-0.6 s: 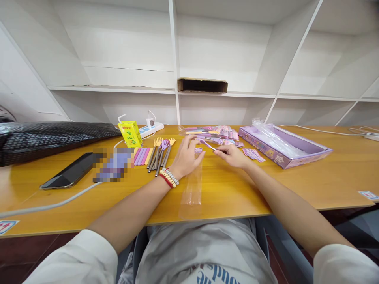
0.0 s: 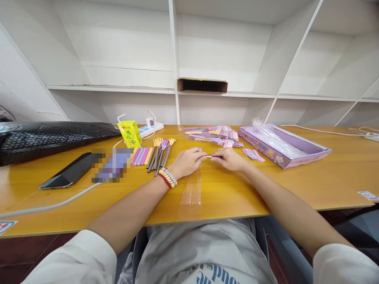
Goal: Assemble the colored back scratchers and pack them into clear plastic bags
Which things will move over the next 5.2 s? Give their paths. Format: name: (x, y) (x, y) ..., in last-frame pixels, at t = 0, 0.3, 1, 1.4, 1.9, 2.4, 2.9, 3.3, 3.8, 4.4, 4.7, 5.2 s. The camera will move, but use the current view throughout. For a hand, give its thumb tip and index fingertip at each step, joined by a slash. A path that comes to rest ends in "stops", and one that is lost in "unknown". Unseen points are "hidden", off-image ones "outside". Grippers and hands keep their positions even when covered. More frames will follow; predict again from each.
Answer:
purple telescopic back scratcher: (210, 156) (209, 158) (219, 146) (217, 149) (218, 146) (216, 147) (215, 149) (215, 153) (212, 147) (219, 144) (239, 141) (226, 135)
purple handle grip: hidden hidden (225, 161) (207, 161) (209, 153) (205, 152) (205, 153) (206, 155) (202, 151) (199, 151) (201, 154) (187, 140)
left hand: (205, 158)/(208, 156) (206, 159)/(206, 158) (205, 155)/(196, 135) (208, 158)/(209, 159) (207, 160)/(208, 159) (203, 155)/(204, 154) (204, 156)/(205, 154) (204, 157)/(206, 153) (201, 155)/(202, 153) (203, 153)/(199, 154) (204, 156)/(201, 155) (188, 142)/(183, 143)
right hand: (212, 160)/(211, 162) (211, 161)/(212, 163) (219, 147)/(221, 152) (218, 146)/(217, 149) (221, 142)/(219, 139) (224, 142)/(225, 135) (219, 149)/(217, 147) (218, 153)/(216, 152) (217, 146)/(219, 138) (234, 135)/(237, 133) (274, 124)/(279, 128) (266, 125)/(267, 130)

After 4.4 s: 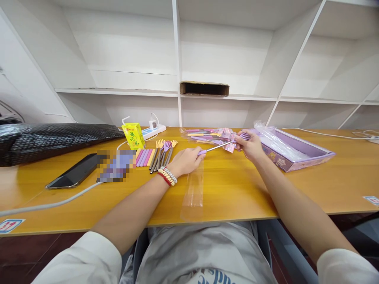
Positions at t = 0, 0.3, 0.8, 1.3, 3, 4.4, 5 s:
purple telescopic back scratcher: (221, 146) (241, 144) (228, 138) (230, 136) (225, 141) (221, 141) (217, 139)
purple handle grip: (201, 153) (203, 156) (189, 142) (166, 133) (155, 137) (152, 139) (152, 140)
left hand: (205, 155)/(201, 156) (207, 158)/(203, 157) (190, 144)/(186, 145) (165, 136)/(167, 135) (158, 135)/(154, 137) (153, 140)/(152, 139) (152, 140)/(151, 141)
right hand: (236, 137)/(239, 136) (276, 127)/(282, 131) (269, 127)/(270, 133) (303, 138)/(303, 140) (310, 136)/(300, 140) (302, 133)/(297, 141) (301, 132)/(292, 134)

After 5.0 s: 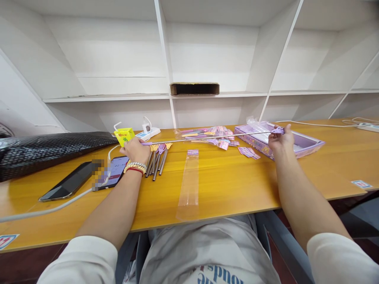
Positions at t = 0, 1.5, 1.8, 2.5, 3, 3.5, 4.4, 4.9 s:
purple telescopic back scratcher: (210, 138) (217, 140) (219, 142) (206, 144) (209, 147) (209, 151) (202, 145) (205, 144)
purple handle grip: (145, 144) (151, 145) (152, 147) (180, 150) (187, 155) (199, 157) (195, 151) (196, 152)
left hand: (146, 144)/(144, 145) (151, 146)/(147, 144) (153, 148)/(148, 149) (177, 152)/(173, 153) (185, 160)/(181, 162) (203, 162)/(197, 166) (198, 152)/(197, 152) (200, 154)/(201, 154)
right hand: (290, 124)/(281, 127) (301, 128)/(289, 130) (297, 128)/(291, 133) (231, 136)/(227, 143) (228, 136)/(227, 146) (219, 139)/(218, 151) (197, 148)/(197, 152) (197, 148)/(200, 152)

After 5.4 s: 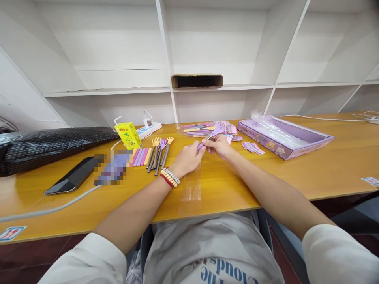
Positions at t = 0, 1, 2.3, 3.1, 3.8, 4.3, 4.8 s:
purple telescopic back scratcher: (208, 139) (208, 143) (235, 126) (242, 125) (251, 119) (253, 119) (230, 140)
purple handle grip: (200, 147) (197, 150) (205, 148) (207, 152) (205, 151) (183, 140) (167, 135)
left hand: (205, 148)/(202, 150) (204, 148)/(200, 153) (209, 150)/(208, 151) (217, 156)/(207, 158) (219, 156)/(205, 161) (189, 137)/(189, 139) (169, 134)/(168, 136)
right hand: (203, 142)/(205, 146) (208, 145)/(208, 144) (207, 131)/(215, 143) (209, 134)/(225, 140) (235, 116)/(243, 128) (256, 111)/(248, 123) (230, 123)/(228, 136)

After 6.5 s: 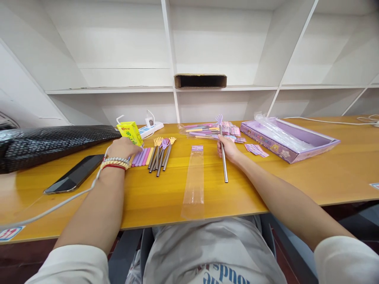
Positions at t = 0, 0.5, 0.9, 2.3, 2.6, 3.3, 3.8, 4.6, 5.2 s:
purple telescopic back scratcher: (223, 150) (222, 151) (222, 151) (211, 145) (204, 154) (200, 153) (200, 152) (199, 156) (208, 143)
left hand: (145, 150)/(132, 148) (143, 154)/(134, 151) (143, 154)/(134, 152) (193, 152)/(180, 156) (201, 159)/(187, 159) (192, 155)/(190, 153) (194, 153)/(184, 154) (193, 157)/(185, 156) (198, 154)/(194, 160)
right hand: (217, 134)/(220, 146) (216, 136)/(219, 147) (215, 136)/(218, 148) (232, 127)/(230, 133) (210, 143)/(208, 151) (209, 157)/(214, 158) (210, 159)/(216, 160) (211, 163)/(206, 159) (214, 142)/(209, 141)

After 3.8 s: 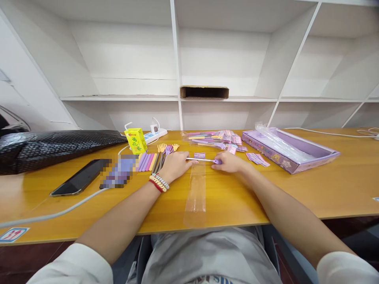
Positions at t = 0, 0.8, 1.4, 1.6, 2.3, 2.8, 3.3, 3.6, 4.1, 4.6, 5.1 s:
purple telescopic back scratcher: (203, 159) (202, 163) (211, 151) (210, 153) (215, 159) (216, 167) (211, 165) (205, 154) (169, 156) (174, 156) (182, 157)
clear plastic bag with purple header: (197, 189) (197, 189) (197, 189) (197, 189) (201, 185) (206, 184) (201, 187) (197, 187) (199, 186) (201, 186) (202, 184)
yellow back scratcher: (174, 151) (174, 151) (174, 151) (174, 151) (174, 151) (174, 151) (174, 151) (174, 151) (174, 151) (181, 160) (190, 155)
left hand: (197, 160)/(187, 161) (196, 164)/(188, 163) (201, 161)/(197, 167) (203, 165)/(201, 168) (201, 177)/(200, 166) (201, 185)/(201, 166) (207, 167)/(206, 169) (204, 160)/(198, 169) (170, 157)/(167, 156) (176, 154)/(170, 155) (204, 172)/(201, 166)
right hand: (213, 167)/(218, 168) (213, 171)/(209, 167) (217, 151)/(212, 149) (214, 153)/(210, 151) (212, 151)/(212, 154) (208, 159)/(208, 158) (208, 155)/(210, 157) (205, 155)/(205, 155) (201, 180)/(198, 169) (202, 179)/(199, 169) (203, 178)/(200, 167)

